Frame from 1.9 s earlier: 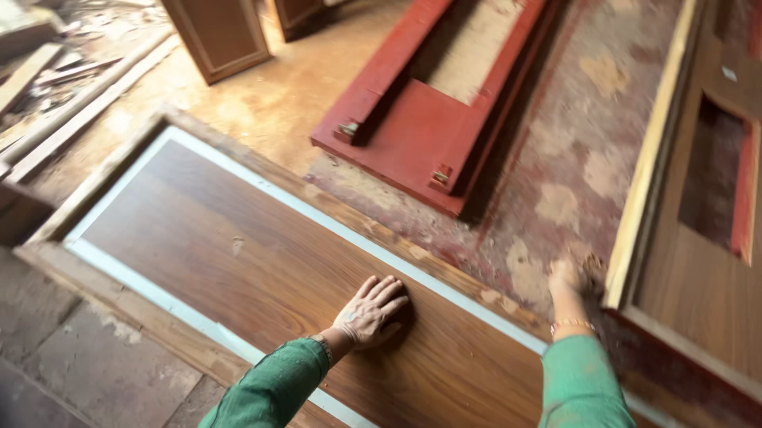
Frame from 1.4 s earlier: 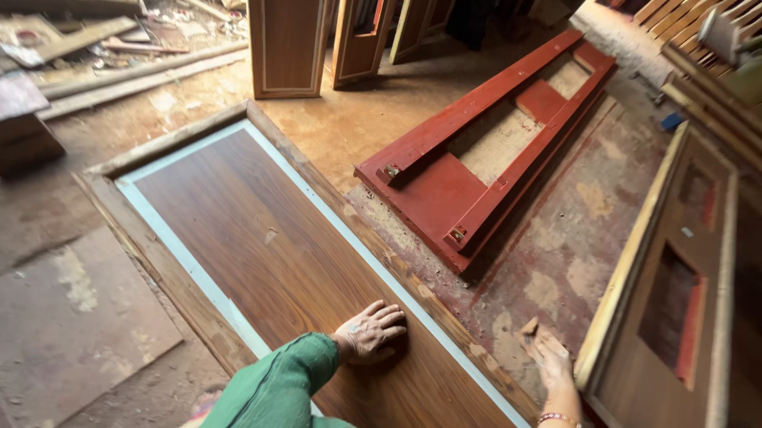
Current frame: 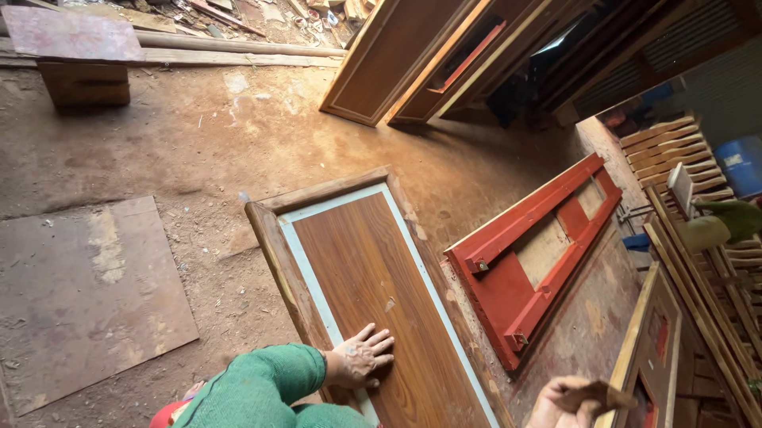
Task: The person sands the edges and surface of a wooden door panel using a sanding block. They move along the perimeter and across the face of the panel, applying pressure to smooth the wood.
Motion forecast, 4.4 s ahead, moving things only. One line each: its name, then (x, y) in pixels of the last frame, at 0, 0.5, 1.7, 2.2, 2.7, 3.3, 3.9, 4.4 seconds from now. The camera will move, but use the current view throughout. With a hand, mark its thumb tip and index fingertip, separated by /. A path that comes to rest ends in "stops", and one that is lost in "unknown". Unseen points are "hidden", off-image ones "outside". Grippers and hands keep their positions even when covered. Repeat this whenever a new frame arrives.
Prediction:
small flat tan scraper: (595, 396) outside outside outside outside outside outside outside
left hand: (375, 387)/(390, 357) (358, 387)/(379, 367) (378, 307)/(382, 293) (368, 301)/(369, 299) (389, 316)/(405, 298) (393, 322)/(413, 305) (397, 328)/(419, 310) (399, 328)/(423, 313)
right hand: (606, 401)/(623, 398) outside outside outside outside outside outside outside

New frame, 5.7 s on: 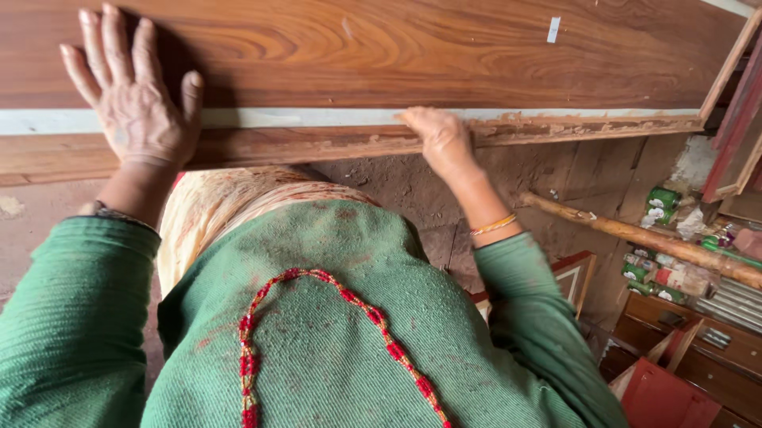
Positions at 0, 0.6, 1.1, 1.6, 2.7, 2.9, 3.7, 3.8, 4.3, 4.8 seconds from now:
small flat tan scraper: (405, 117) hidden hidden hidden (554, 115) (552, 111) (536, 117) (527, 119) (495, 119) (438, 118)
left hand: (197, 78)/(141, 24) (218, 83)/(175, 32) (210, 79)/(164, 29) (183, 49)/outside (180, 33)/outside (179, 42)/outside (200, 55)/outside (203, 56)/(150, 1) (242, 63)/(198, 12) (236, 70)/(200, 14)
right hand: (423, 119)/(401, 116) (409, 135)/(394, 131) (398, 124)/(380, 120) (402, 113)/(384, 107) (555, 115)/(569, 112) (556, 112)/(566, 116) (535, 118)/(549, 117) (526, 119)/(540, 119) (492, 121)/(509, 122) (435, 122)/(455, 122)

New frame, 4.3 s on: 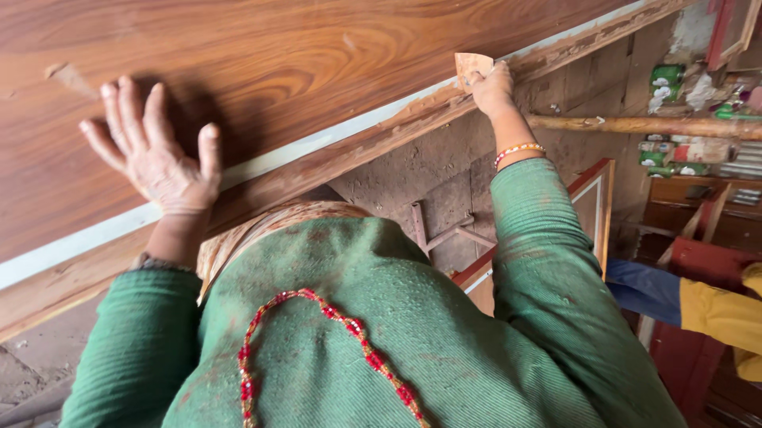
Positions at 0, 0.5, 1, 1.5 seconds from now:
small flat tan scraper: (473, 69) (415, 89) (367, 106) (356, 109)
left hand: (212, 121)/(157, 87) (209, 129)/(160, 89) (194, 125)/(153, 88) (126, 152)/(85, 119)
right hand: (470, 72)/(488, 67) (413, 95)/(433, 88) (360, 112)/(366, 104) (364, 127)/(360, 109)

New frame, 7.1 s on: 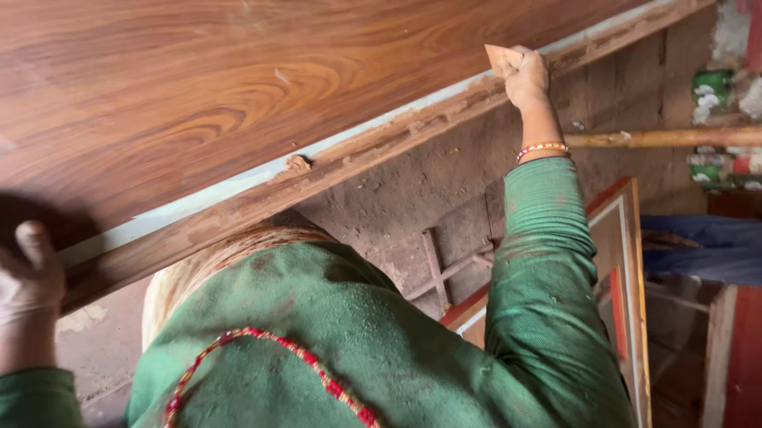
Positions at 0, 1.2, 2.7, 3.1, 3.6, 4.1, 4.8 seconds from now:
small flat tan scraper: (502, 59) (476, 78) (445, 53) (445, 55) (431, 76) (446, 50) (417, 80)
left hand: (34, 239)/(12, 230) (23, 183)/outside (249, 159)/(227, 121) (248, 163)/(229, 123) outside unknown
right hand: (502, 61)/(502, 58) (480, 74)/(491, 72) (444, 68)/(450, 69) (446, 67)/(454, 63) (432, 73)/(440, 74) (435, 55)/(441, 47) (415, 79)/(427, 77)

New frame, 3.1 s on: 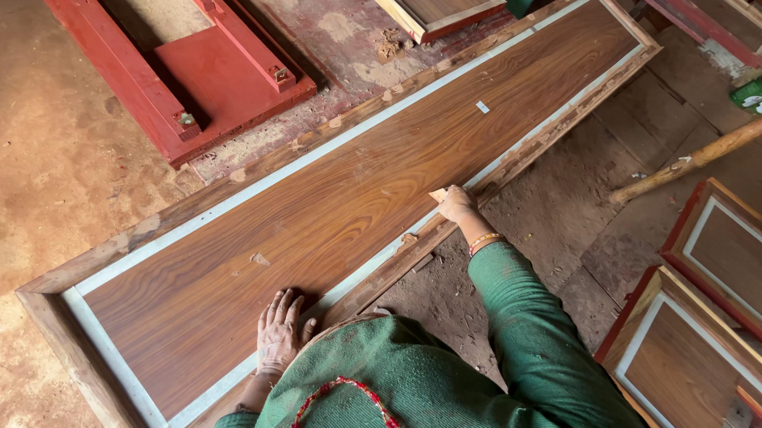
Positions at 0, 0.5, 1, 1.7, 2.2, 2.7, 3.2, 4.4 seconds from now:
small flat tan scraper: (439, 195) (433, 213) (434, 194) (422, 220) (423, 202) (428, 208) (430, 209) (434, 214)
left hand: (313, 318)/(298, 294) (137, 211)/(171, 201) outside (95, 311)/(151, 279) (280, 334)/(265, 306) (288, 337)/(275, 311) (290, 334)/(277, 309) (301, 329)/(286, 305)
right hand: (443, 202)/(449, 198) (431, 211)/(440, 209) (427, 201)/(431, 193) (419, 221)/(429, 215) (420, 207)/(430, 204) (430, 214)/(439, 209) (432, 215)/(441, 208) (439, 217)/(440, 218)

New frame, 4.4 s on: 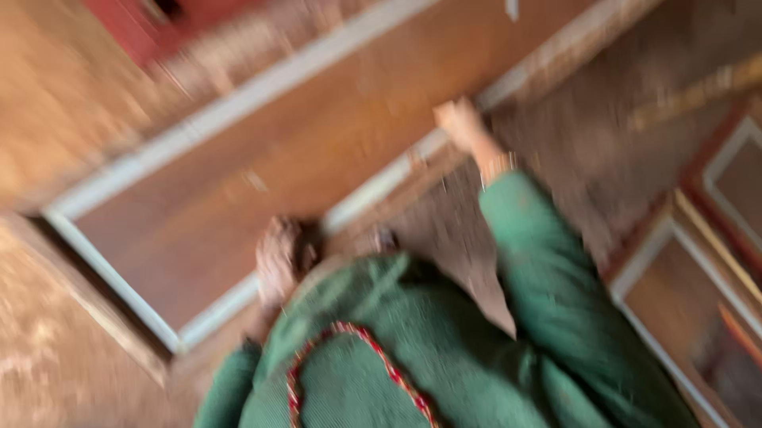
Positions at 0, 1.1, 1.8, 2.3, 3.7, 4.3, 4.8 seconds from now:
small flat tan scraper: (444, 113) (409, 122) (399, 138) (397, 173) (368, 206) (454, 125) (483, 79)
left hand: (311, 246)/(293, 223) (237, 259)/(211, 245) (151, 318)/(122, 319) (149, 336)/(131, 336) (167, 314)/(142, 313) (166, 323)/(166, 316) (158, 327)/(178, 305)
right hand: (450, 116)/(450, 117) (417, 123)/(423, 125) (412, 139)/(395, 136) (409, 176)/(395, 184) (372, 206)/(364, 200) (465, 118)/(446, 121) (484, 80)/(483, 70)

